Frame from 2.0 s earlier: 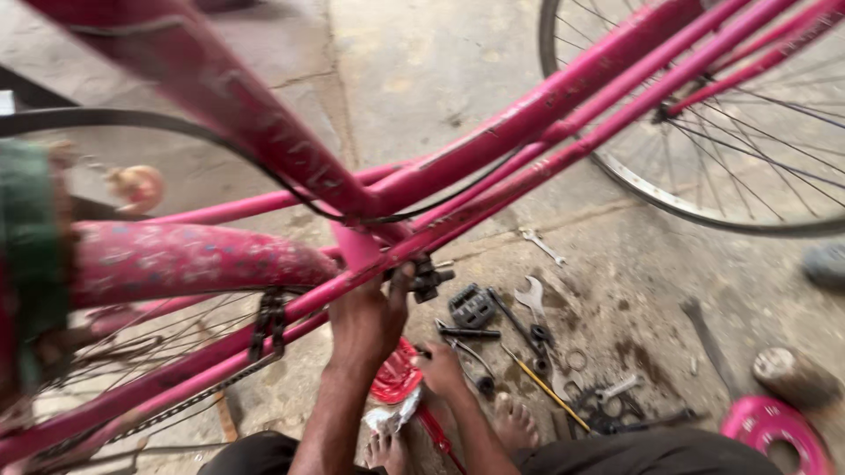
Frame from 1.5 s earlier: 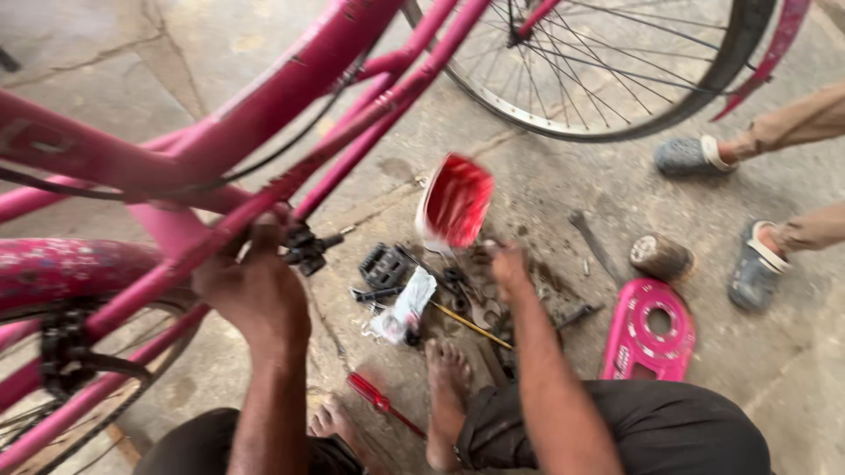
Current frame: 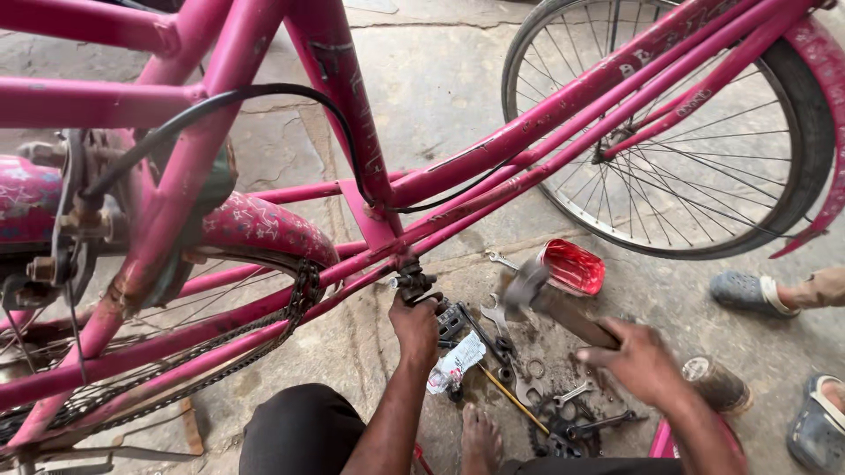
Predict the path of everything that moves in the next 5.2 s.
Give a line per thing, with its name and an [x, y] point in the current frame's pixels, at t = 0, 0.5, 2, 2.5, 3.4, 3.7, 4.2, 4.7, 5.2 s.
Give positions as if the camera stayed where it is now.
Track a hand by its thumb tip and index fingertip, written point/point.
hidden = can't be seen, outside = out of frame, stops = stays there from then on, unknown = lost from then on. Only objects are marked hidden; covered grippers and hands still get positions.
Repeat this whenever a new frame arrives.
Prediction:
hammer with wooden handle: [570, 314] [452, 300] [482, 334] [455, 336] [510, 306] [493, 297] [506, 288] [522, 282] [469, 298]
left hand: [435, 303]/[429, 282] [432, 298]/[427, 285] [371, 321]/[365, 302] [382, 314]/[373, 289] [395, 322]/[380, 284] [402, 320]/[373, 291] [411, 310]/[393, 290] [417, 312]/[398, 285] [425, 310]/[409, 286]
right hand: [577, 362]/[588, 344] [453, 334]/[461, 293] [466, 322]/[468, 322] [442, 324]/[435, 326] [487, 303]/[486, 300] [483, 313]/[480, 289] [483, 300]/[487, 289] [494, 302]/[493, 296] [464, 325]/[480, 289]

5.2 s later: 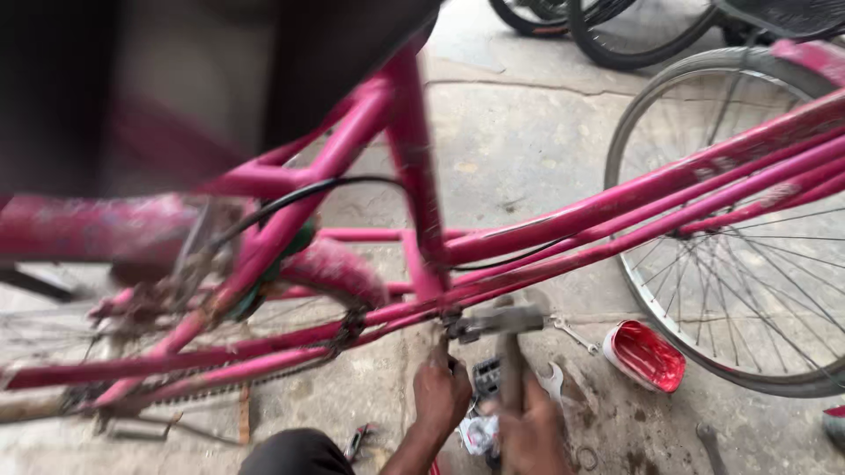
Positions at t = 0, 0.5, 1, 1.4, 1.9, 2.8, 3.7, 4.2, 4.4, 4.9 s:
hammer with wooden handle: [510, 363] [516, 359] [535, 355] [522, 365] [542, 381] [472, 372] [477, 378] [459, 402] [441, 432] [462, 389]
left hand: [463, 364]/[452, 335] [443, 367]/[443, 340] [449, 306]/[440, 291] [440, 273]/[444, 283] [446, 281]/[449, 289] [441, 280]/[445, 278] [440, 279]/[445, 294] [442, 284]/[448, 285] [441, 281]/[441, 277] [430, 303]/[424, 298]
right hand: [499, 390]/[523, 356] [497, 398]/[510, 344] [521, 399]/[538, 342] [503, 406]/[526, 357] [491, 400]/[508, 380] [464, 427]/[485, 374] [473, 422]/[495, 366] [461, 446]/[466, 402] [425, 441]/[428, 449] [452, 409]/[449, 399]

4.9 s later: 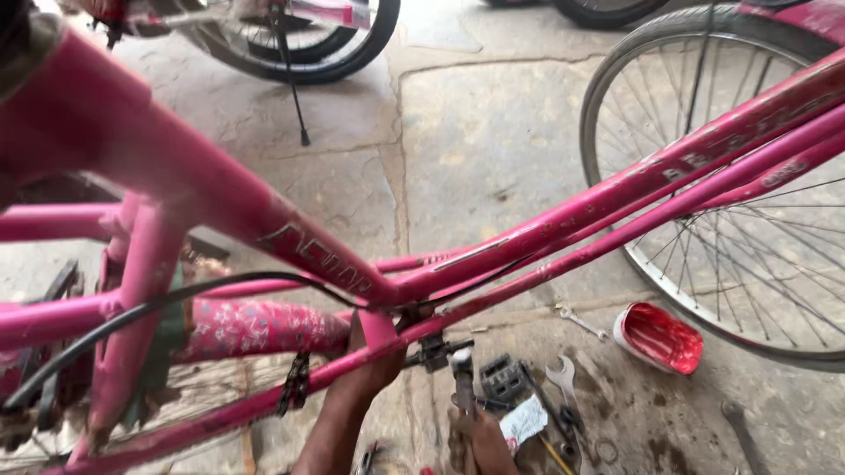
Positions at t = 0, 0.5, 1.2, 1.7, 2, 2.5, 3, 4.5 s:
hammer with wooden handle: [465, 396] [469, 390] [521, 417] [538, 400] [510, 374] [515, 361] [508, 385] [432, 386]
left hand: [414, 317]/[408, 312] [401, 324]/[397, 319] [410, 308]/[411, 306] [411, 300]/[417, 301] [412, 298]/[416, 299] [414, 294]/[419, 299] [410, 297]/[420, 297] [413, 293]/[421, 292]
right hand: [455, 418]/[452, 407] [462, 413]/[461, 401] [504, 391]/[503, 384] [524, 383]/[521, 378] [498, 408]/[506, 376] [511, 400]/[525, 345] [491, 430]/[522, 371] [437, 427]/[445, 367]

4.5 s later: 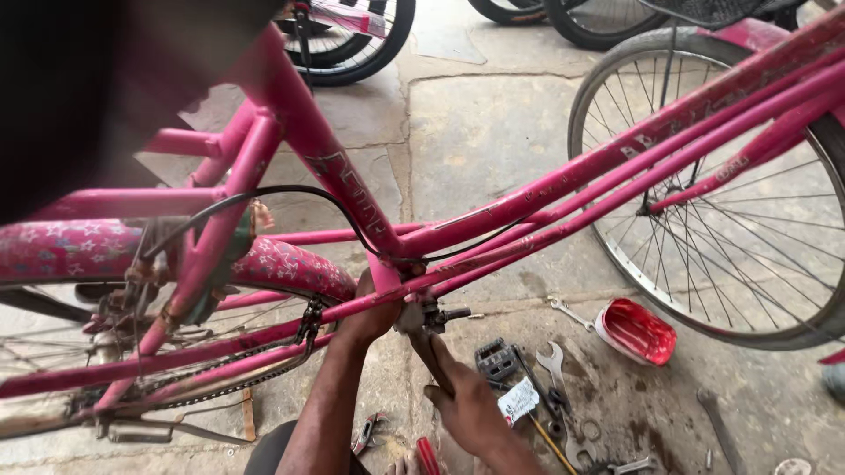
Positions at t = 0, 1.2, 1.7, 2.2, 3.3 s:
hammer with wooden handle: [428, 356] [467, 416] [494, 360] [486, 356] [535, 333]
left hand: [413, 270]/[420, 270] [421, 280]/[417, 288] [424, 282]/[421, 291] [401, 276]/[420, 276] [413, 279]/[421, 284]
right hand: [431, 393]/[440, 339] [457, 409]/[456, 411] [484, 366]/[480, 366] [473, 386]/[475, 358] [492, 360]/[500, 345]

